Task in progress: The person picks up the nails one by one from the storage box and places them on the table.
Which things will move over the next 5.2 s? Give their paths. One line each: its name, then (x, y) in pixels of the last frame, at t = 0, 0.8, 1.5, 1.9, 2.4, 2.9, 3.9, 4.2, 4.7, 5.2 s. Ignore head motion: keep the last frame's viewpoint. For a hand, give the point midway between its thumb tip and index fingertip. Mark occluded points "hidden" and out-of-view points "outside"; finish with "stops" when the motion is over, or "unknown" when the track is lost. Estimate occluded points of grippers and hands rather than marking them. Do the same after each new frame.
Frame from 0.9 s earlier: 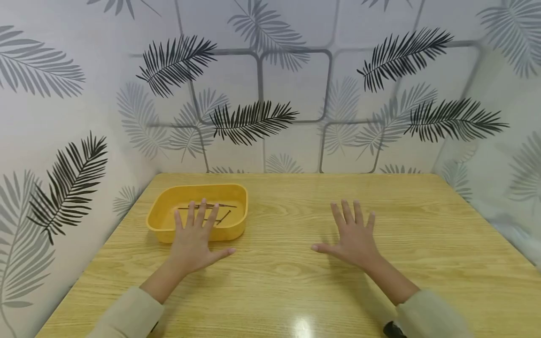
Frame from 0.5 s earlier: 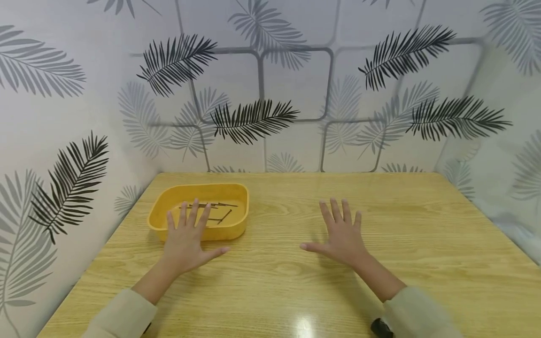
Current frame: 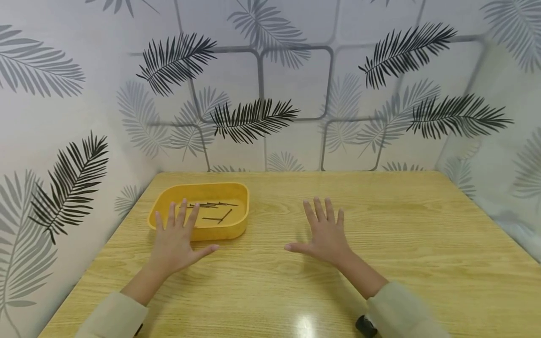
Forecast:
left hand: (214, 220) (204, 219) (193, 217) (191, 216) (185, 217) (182, 214) stops
right hand: (295, 219) (279, 222) (261, 221) (253, 219) (242, 216) (237, 214) (234, 209) unknown

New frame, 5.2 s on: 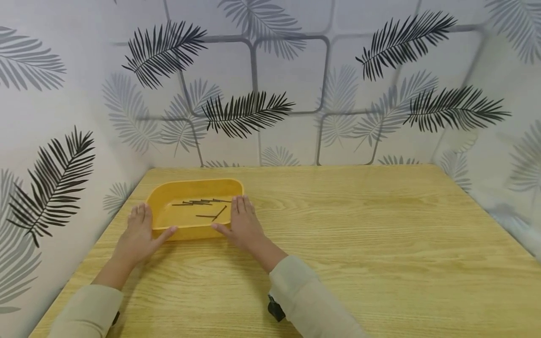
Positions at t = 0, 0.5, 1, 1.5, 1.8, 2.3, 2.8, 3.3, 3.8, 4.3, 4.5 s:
yellow plastic storage box: (195, 208) (197, 209) (199, 209) (203, 208) (206, 208) (209, 208) (211, 208) (214, 207) (216, 207) (219, 207) (220, 207)

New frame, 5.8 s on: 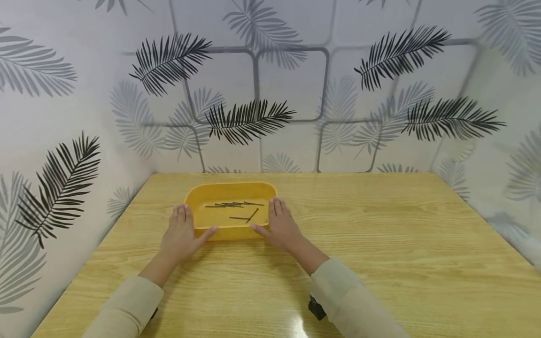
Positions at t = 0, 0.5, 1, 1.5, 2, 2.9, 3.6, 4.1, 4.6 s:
yellow plastic storage box: hidden hidden hidden (236, 211) (239, 211) (244, 211) (249, 211) hidden hidden

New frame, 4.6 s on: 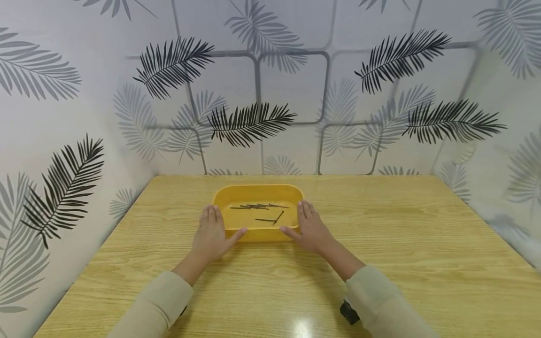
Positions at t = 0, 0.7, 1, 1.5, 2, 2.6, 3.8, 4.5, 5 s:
yellow plastic storage box: hidden (263, 213) (266, 213) (271, 213) (275, 213) (281, 213) hidden (296, 213) (298, 214)

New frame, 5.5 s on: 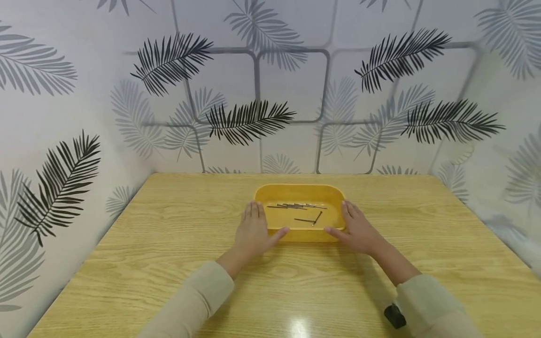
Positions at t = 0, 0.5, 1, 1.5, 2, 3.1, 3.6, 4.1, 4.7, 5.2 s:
yellow plastic storage box: (299, 213) (300, 213) (300, 213) (300, 212) hidden (306, 214) (309, 214) (315, 215) (321, 215) (323, 215)

